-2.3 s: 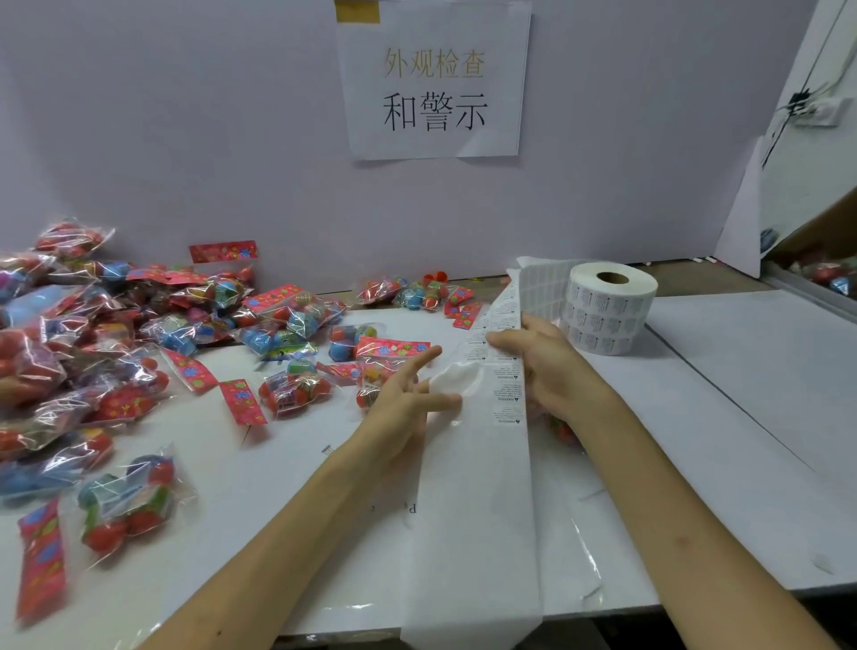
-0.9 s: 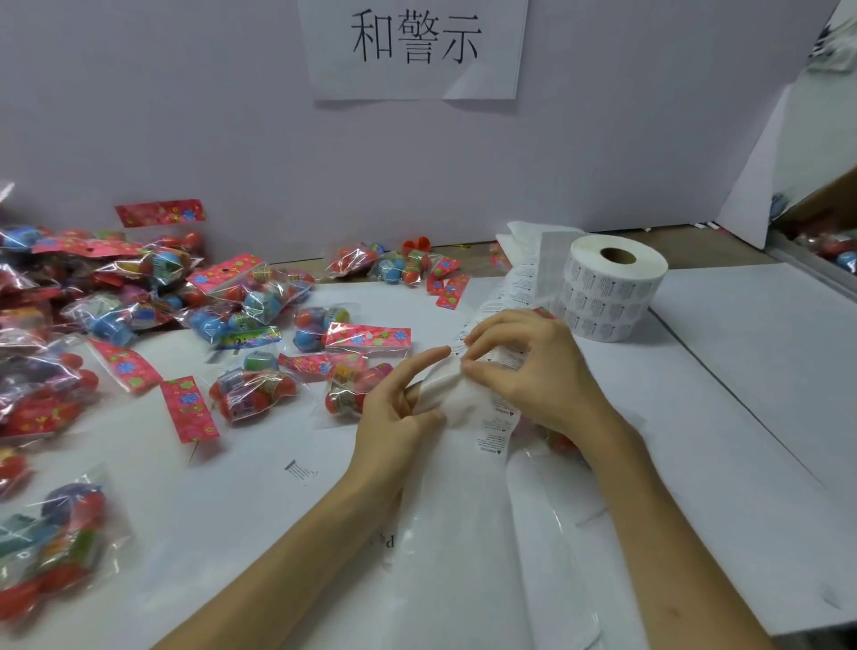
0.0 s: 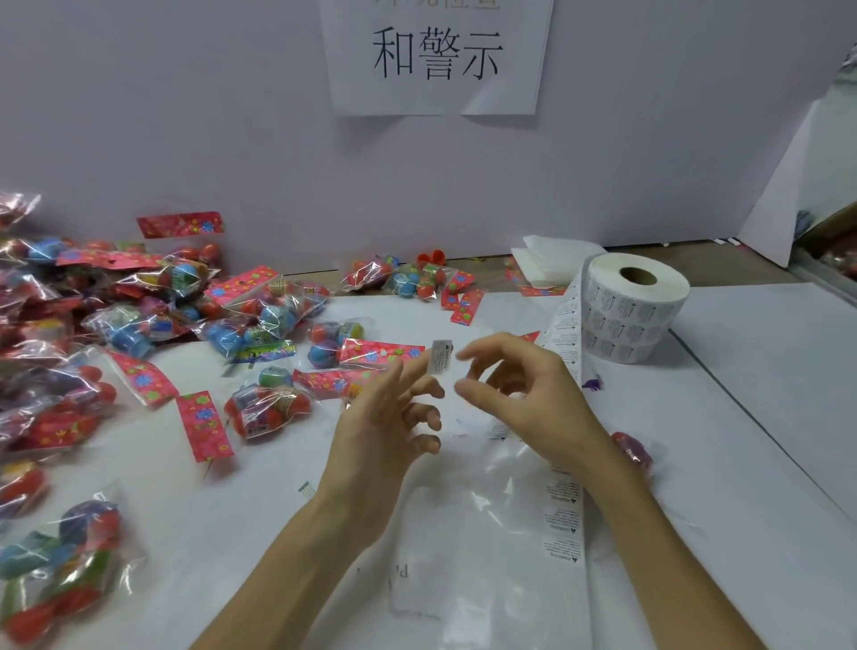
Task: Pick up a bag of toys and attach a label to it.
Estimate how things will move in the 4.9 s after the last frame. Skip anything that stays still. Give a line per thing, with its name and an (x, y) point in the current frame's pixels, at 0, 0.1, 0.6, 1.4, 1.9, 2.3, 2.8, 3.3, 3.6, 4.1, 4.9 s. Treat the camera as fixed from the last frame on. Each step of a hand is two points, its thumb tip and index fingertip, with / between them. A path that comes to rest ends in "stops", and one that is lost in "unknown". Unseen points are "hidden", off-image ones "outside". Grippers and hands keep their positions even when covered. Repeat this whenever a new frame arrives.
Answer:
small white warning label: (439, 355) (445, 351) (460, 386) (444, 368) (460, 367) (465, 347) (456, 381) (440, 399) (437, 401) (440, 400) (429, 393)
bag of red and orange toy eggs: (362, 385) (362, 385) (362, 385) (362, 385) (362, 385) (389, 395) (415, 419) (427, 431) (433, 435) (436, 440) (417, 426)
left hand: (406, 359)/(450, 363) (428, 357)/(454, 354) (453, 384)/(462, 378) (424, 390)/(440, 362) (438, 407)/(461, 350) (355, 377)/(383, 350) (446, 415)/(423, 363) (470, 450)/(407, 340) (471, 449)/(416, 349) (474, 453)/(430, 359) (446, 416)/(411, 349)
right hand: (451, 383)/(458, 353) (456, 367)/(453, 362) (455, 393)/(475, 394) (444, 368)/(440, 373) (463, 363)/(448, 368) (472, 362)/(468, 358) (451, 372)/(459, 388) (438, 389)/(447, 402) (434, 392)/(447, 406) (435, 389)/(452, 405) (423, 394)/(432, 363)

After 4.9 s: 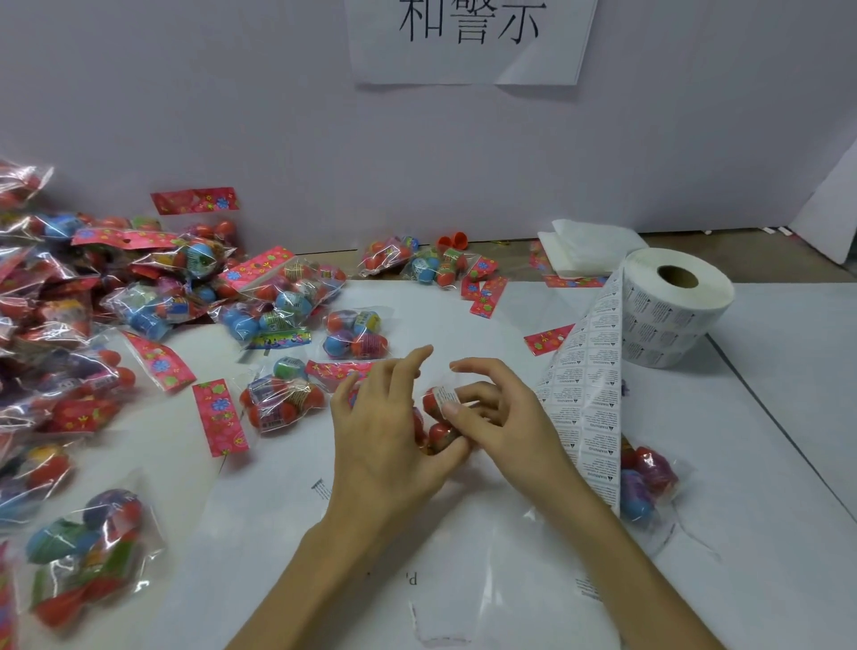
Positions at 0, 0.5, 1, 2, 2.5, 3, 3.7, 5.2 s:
small white warning label: (446, 399) (439, 409) (438, 417) (445, 415) hidden hidden (445, 400) (418, 353)
bag of red and orange toy eggs: (431, 426) (427, 445) (430, 465) (434, 474) (428, 476) (436, 470) (448, 450) (437, 392)
left hand: (463, 427)/(429, 351) (435, 386)/(440, 387) (431, 393)/(438, 403) (442, 404)/(442, 421) (436, 407)/(436, 418) (443, 389)/(445, 404) (459, 427)/(452, 436) (454, 402)/(454, 416)
right hand: (440, 401)/(450, 367) (437, 418)/(445, 360) (441, 417)/(441, 372) (438, 424)/(456, 429) (432, 422)/(440, 429) (441, 413)/(450, 421) (454, 392)/(455, 388) (447, 400)/(459, 369)

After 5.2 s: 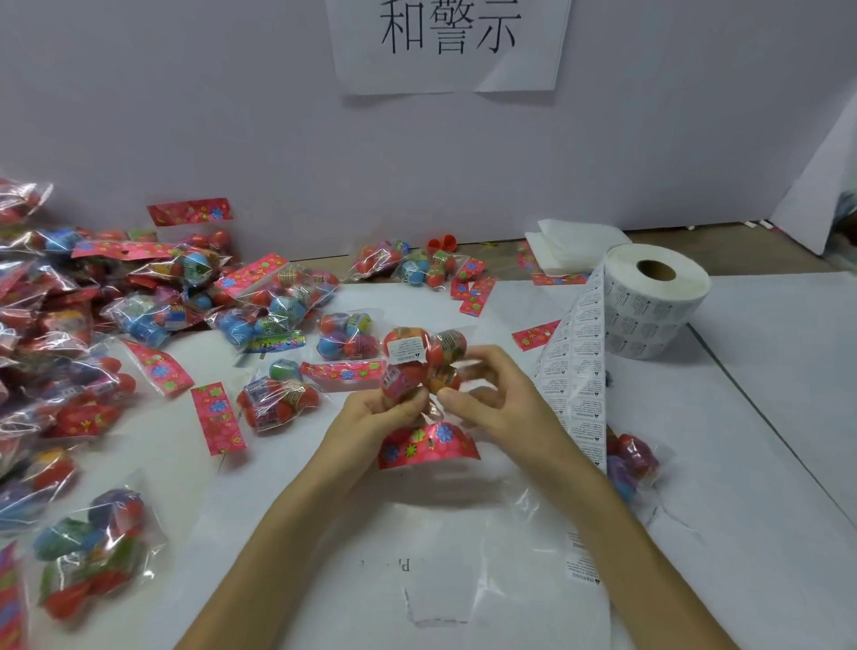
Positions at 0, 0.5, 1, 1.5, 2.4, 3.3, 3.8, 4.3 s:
small white warning label: (406, 350) (486, 365) hidden hidden hidden hidden hidden hidden
bag of red and orange toy eggs: (424, 386) (458, 417) outside hidden hidden hidden hidden hidden
bag of blue, purple and red toy eggs: (347, 338) (347, 338) (347, 338) (347, 338) (386, 357) (418, 376) (412, 371) (427, 382)
bag of red, green and blue toy eggs: (276, 398) (276, 398) (276, 398) (276, 398) (293, 379) (302, 393) stops
left hand: (440, 394)/(443, 409) (434, 396)/(440, 417) (417, 373)/(456, 394) (390, 378)/(400, 376) (358, 377)/(358, 363) (423, 403)/(439, 413) (399, 378)/(430, 406) (410, 390)/(434, 438)
right hand: (434, 393)/(446, 364) (501, 374)/(485, 355) (847, 256)/(817, 255) (596, 234)/(589, 216) (400, 347)/(418, 316) (442, 378)/(424, 389) (430, 386)/(426, 397) (435, 395)/(428, 379)

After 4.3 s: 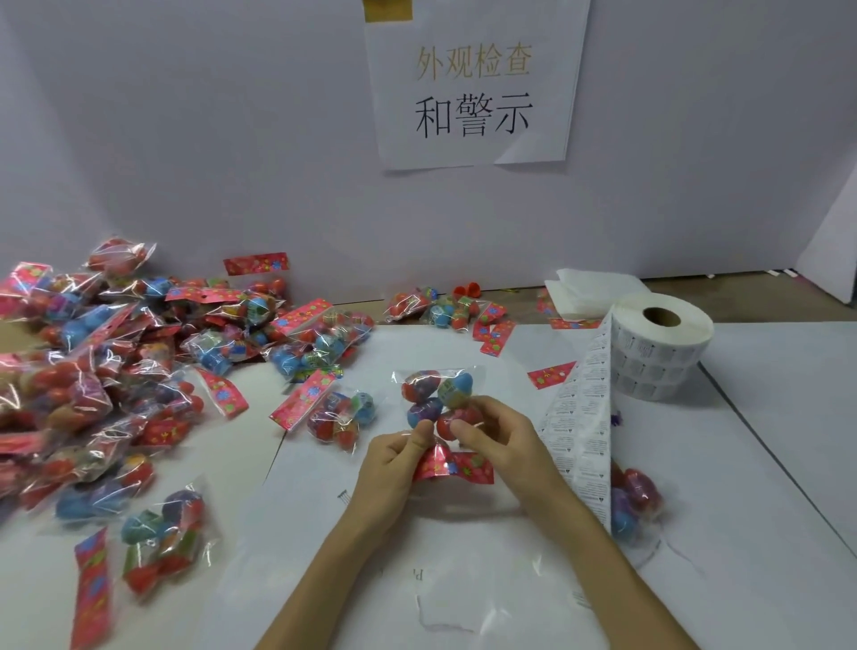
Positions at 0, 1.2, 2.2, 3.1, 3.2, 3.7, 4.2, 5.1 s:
white label backing strip: (583, 449) (583, 449) (583, 449) (558, 498) (559, 501) (536, 554) (529, 572) (521, 564)
bag of blue, purple and red toy eggs: (442, 409) (443, 417) (426, 410) (422, 432) (419, 439) stops
left hand: (428, 416)/(449, 462) (427, 422)/(437, 408) (428, 414)/(425, 398) (426, 430)/(385, 384) (444, 442)/(425, 397) (535, 560)/(470, 479) (518, 593)/(494, 499) (520, 583)/(504, 507)
right hand: (449, 421)/(444, 407) (491, 404)/(477, 391) (461, 421)/(453, 407) (579, 446)/(602, 407) (574, 453)/(592, 412) (539, 537)/(547, 480) (521, 575)/(538, 530) (519, 572)/(533, 553)

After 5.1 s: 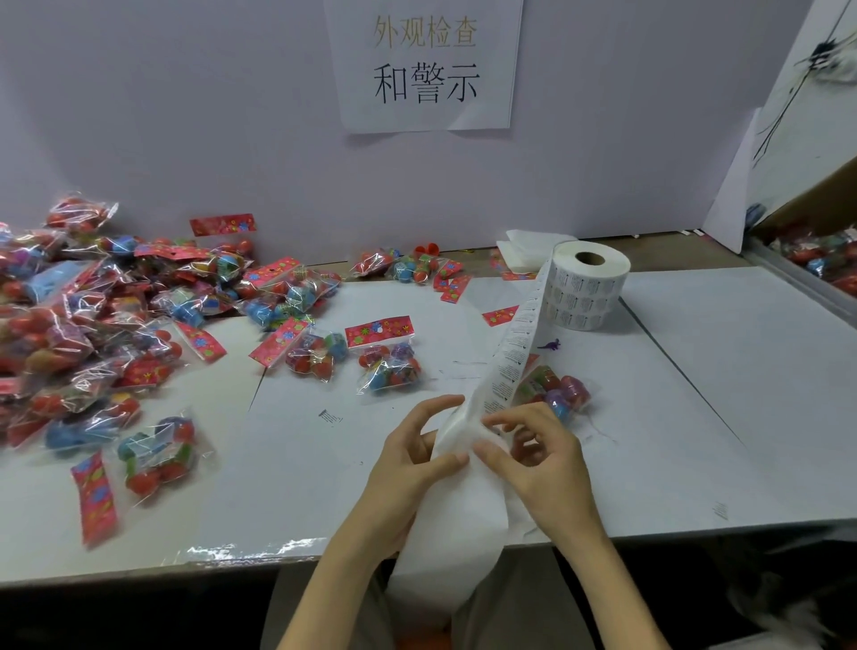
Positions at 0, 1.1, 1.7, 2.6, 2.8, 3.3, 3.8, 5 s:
white label backing strip: (475, 429) (452, 272) stops
small white warning label: (490, 432) (491, 412) (479, 419) (501, 408) (506, 406) (450, 294) (413, 303) (409, 316)
bag of blue, purple and red toy eggs: (388, 365) (388, 365) (388, 365) (387, 363) (401, 362) (387, 320) stops
left hand: (476, 451)/(462, 398) (472, 440)/(498, 414) (462, 428)/(477, 402) (383, 356)/(349, 360) (403, 361)/(370, 359) (406, 333)/(403, 325) (393, 308)/(396, 308) (403, 313)/(395, 308)
right hand: (474, 442)/(485, 426) (502, 412)/(500, 395) (488, 417)/(484, 409) (515, 424)/(512, 402) (519, 423)/(516, 400) (468, 326)/(451, 302) (429, 315)/(416, 306) (432, 331)/(412, 315)

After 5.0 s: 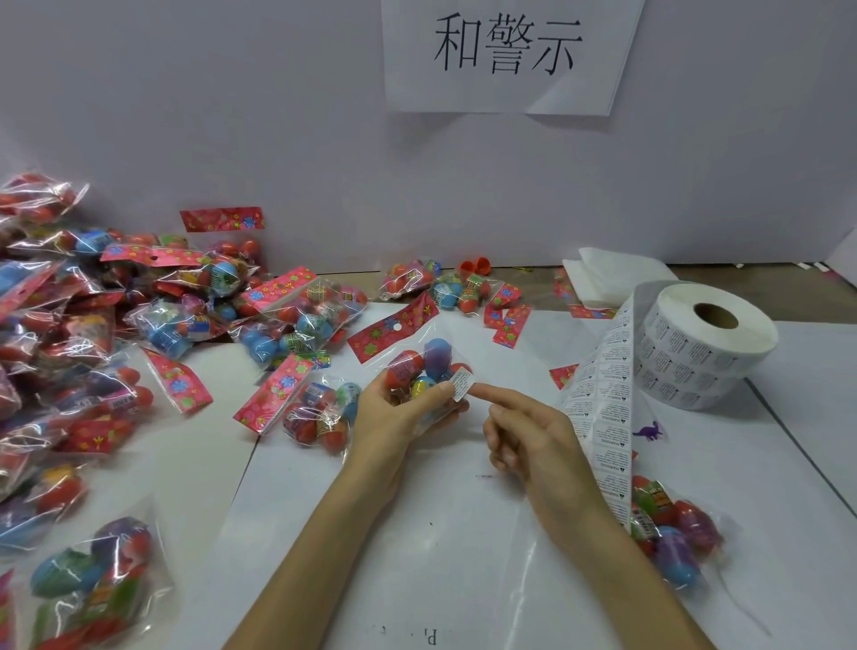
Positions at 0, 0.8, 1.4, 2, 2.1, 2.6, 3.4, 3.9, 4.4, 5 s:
small white warning label: (461, 383) (468, 395) (484, 423) (487, 411) (486, 411) (479, 416) (482, 423) (487, 427) (458, 396) (492, 480)
bag of blue, purple and red toy eggs: (423, 371) (435, 374) (463, 390) (459, 387) (459, 387) (456, 389) (462, 391) (465, 392) (437, 373) (502, 436)
left hand: (453, 382)/(440, 362) (461, 392)/(457, 366) (489, 416)/(479, 384) (478, 408)/(467, 375) (472, 402)/(467, 375) (490, 418)/(463, 376) (491, 417)/(471, 379) (482, 414)/(472, 379) (447, 366)/(448, 358) (498, 429)/(503, 399)
right hand: (492, 408)/(466, 384) (486, 416)/(463, 382) (478, 403)/(485, 398) (481, 400)/(481, 398) (482, 402)/(481, 402) (487, 399)/(481, 404) (488, 406)/(492, 415) (489, 403)/(489, 420) (482, 411)/(471, 389) (512, 393)/(506, 387)

